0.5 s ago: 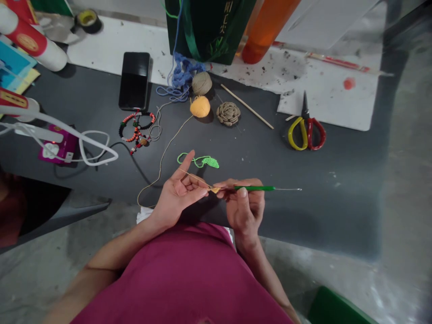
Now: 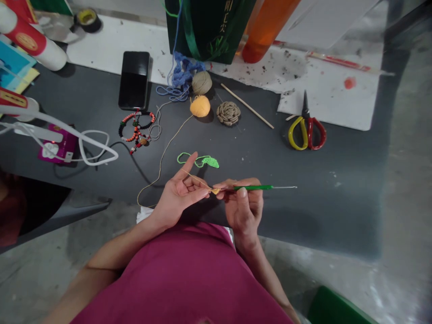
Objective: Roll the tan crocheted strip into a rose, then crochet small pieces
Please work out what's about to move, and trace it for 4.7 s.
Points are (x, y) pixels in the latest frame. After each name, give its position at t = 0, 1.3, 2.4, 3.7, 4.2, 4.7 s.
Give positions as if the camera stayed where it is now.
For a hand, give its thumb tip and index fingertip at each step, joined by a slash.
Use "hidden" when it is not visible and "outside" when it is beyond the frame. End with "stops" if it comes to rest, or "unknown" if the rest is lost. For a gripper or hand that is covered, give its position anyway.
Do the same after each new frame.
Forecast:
green-handled crochet hook: (254, 187) (258, 192) (261, 210) (261, 202) stops
left hand: (211, 191)/(196, 151) (209, 190)/(196, 151) (209, 186)/(197, 151) stops
right hand: (240, 188)/(236, 188) (238, 192)/(234, 192) (231, 200)/(230, 197) (232, 196)/(230, 191) (233, 197)/(231, 193) (230, 198)/(228, 193)

